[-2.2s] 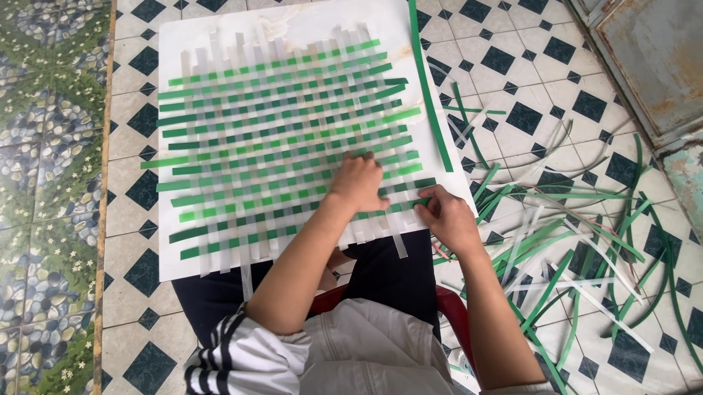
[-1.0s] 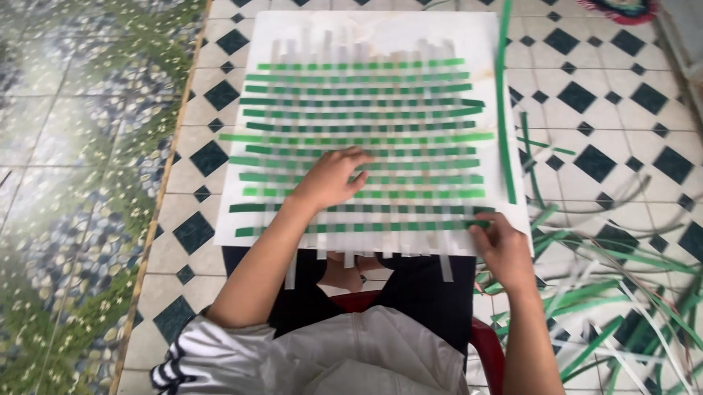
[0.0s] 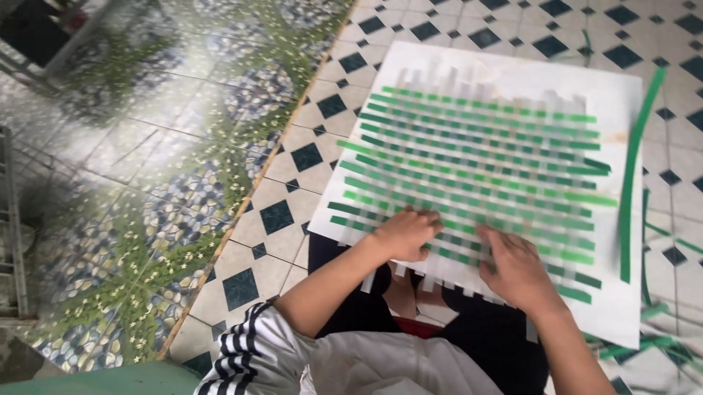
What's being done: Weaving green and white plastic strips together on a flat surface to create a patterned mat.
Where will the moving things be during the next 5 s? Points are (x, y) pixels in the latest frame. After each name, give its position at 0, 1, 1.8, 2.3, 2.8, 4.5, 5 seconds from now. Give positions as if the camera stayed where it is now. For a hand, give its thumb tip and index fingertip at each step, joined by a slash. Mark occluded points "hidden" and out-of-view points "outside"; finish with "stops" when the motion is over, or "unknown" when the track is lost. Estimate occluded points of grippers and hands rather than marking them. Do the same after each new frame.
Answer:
green and white woven mat: (472, 184) (474, 179) (481, 183) (422, 160) (432, 168) (426, 183) (426, 183)
left hand: (425, 252)/(439, 229) (427, 253)/(441, 231) (427, 256)/(437, 238) (435, 240)/(442, 226) (426, 247)/(431, 233) stops

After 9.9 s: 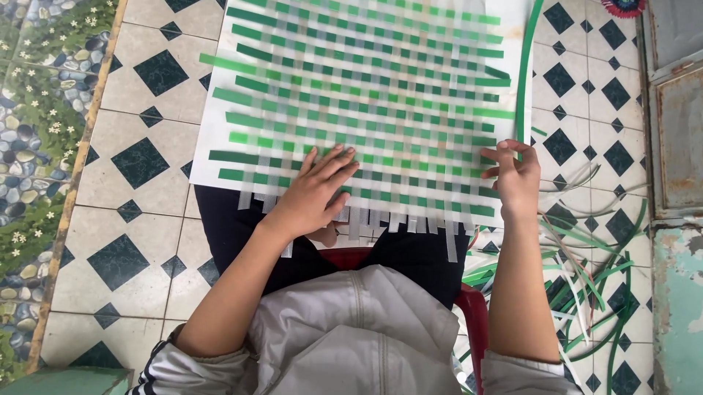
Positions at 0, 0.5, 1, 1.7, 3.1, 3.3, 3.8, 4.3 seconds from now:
green and white woven mat: (360, 105) (360, 105) (360, 105) (360, 105) (360, 105) (360, 105) (360, 105) (378, 102)
left hand: (348, 196)/(359, 167) (347, 196)/(359, 168) (349, 195)/(361, 166) (345, 199)/(359, 168) (347, 194)/(360, 168) (341, 185)/(356, 158) (312, 123)/(290, 86) (296, 120)/(266, 75)
right hand: (505, 144)/(504, 145) (499, 136)/(503, 143) (409, 170)/(436, 136) (401, 212)/(405, 167) (404, 205)/(404, 163) (403, 206)/(406, 166) (409, 201)/(411, 165) (503, 118)/(528, 117)

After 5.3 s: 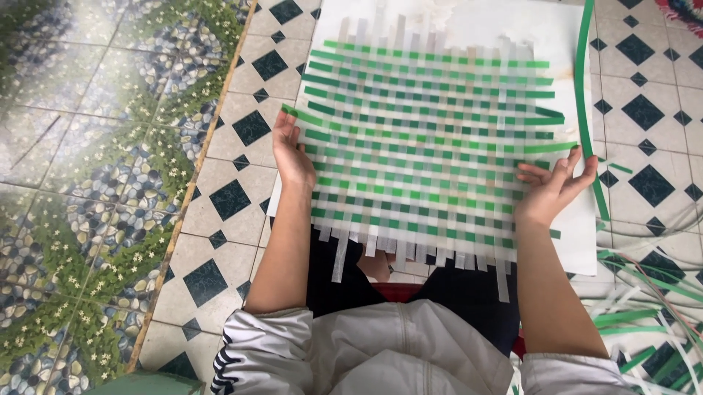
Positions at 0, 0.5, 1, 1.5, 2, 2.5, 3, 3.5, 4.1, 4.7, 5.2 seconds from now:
green and white woven mat: (426, 147) (420, 144) (416, 144) (416, 143) (415, 142) (415, 142) (416, 129) stops
long green plastic strip: (581, 110) (586, 114) (581, 110) (571, 102) (558, 100) stops
left hand: (289, 127)/(285, 110) (300, 130)/(273, 122) (308, 137)/(297, 121) (313, 141)/(315, 126) (346, 155)/(341, 135) (386, 202)/(388, 175) (368, 213)/(382, 173) (364, 212)/(383, 171) (373, 207)/(383, 170) (386, 205)/(384, 168) (386, 205)/(380, 164)
right hand: (568, 161)/(593, 156) (541, 161)/(597, 154) (647, 160)/(649, 161) (582, 190)/(595, 197) (561, 184)/(587, 170) (430, 221)/(451, 181) (439, 230)/(448, 177) (439, 224)/(448, 174) (438, 220)/(448, 174) (428, 212)/(449, 170) (428, 213)/(447, 170)

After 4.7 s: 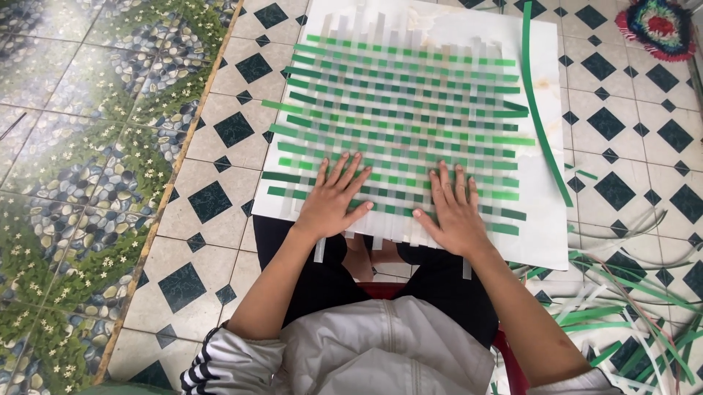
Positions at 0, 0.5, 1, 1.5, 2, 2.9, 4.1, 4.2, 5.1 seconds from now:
left hand: (373, 203)/(372, 167) (373, 203)/(367, 163) (374, 201)/(368, 165) (375, 134)/(371, 115) (378, 34)/(371, 18) (373, 54)/(373, 28) (373, 84)/(355, 60) (372, 80)/(354, 60) (366, 62)/(337, 43)
right hand: (413, 210)/(434, 170) (414, 211)/(431, 170) (414, 210)/(426, 172) (429, 135)/(438, 123) (447, 35)/(447, 28) (396, 69)/(384, 56) (448, 79)/(473, 65) (446, 76)/(477, 56) (444, 70)/(478, 58)

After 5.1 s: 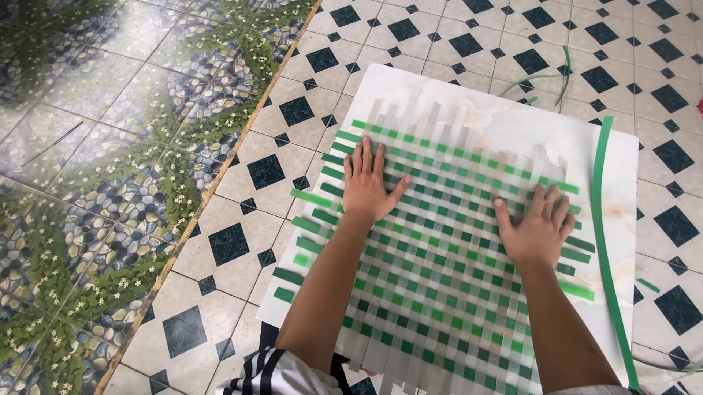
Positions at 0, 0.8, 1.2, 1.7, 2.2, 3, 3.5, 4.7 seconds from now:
left hand: (409, 175)/(380, 143) (406, 175)/(378, 139) (406, 175)/(379, 142) (406, 178)/(379, 140) (406, 176)/(385, 143) (406, 176)/(380, 141) (399, 165)/(373, 138) (401, 162)/(385, 135)
right hand: (499, 199)/(541, 185) (500, 201)/(548, 184) (505, 200)/(544, 185) (503, 201)/(550, 188) (509, 198)/(554, 183) (502, 199)/(544, 187) (509, 197)/(544, 197) (517, 200)/(557, 184)

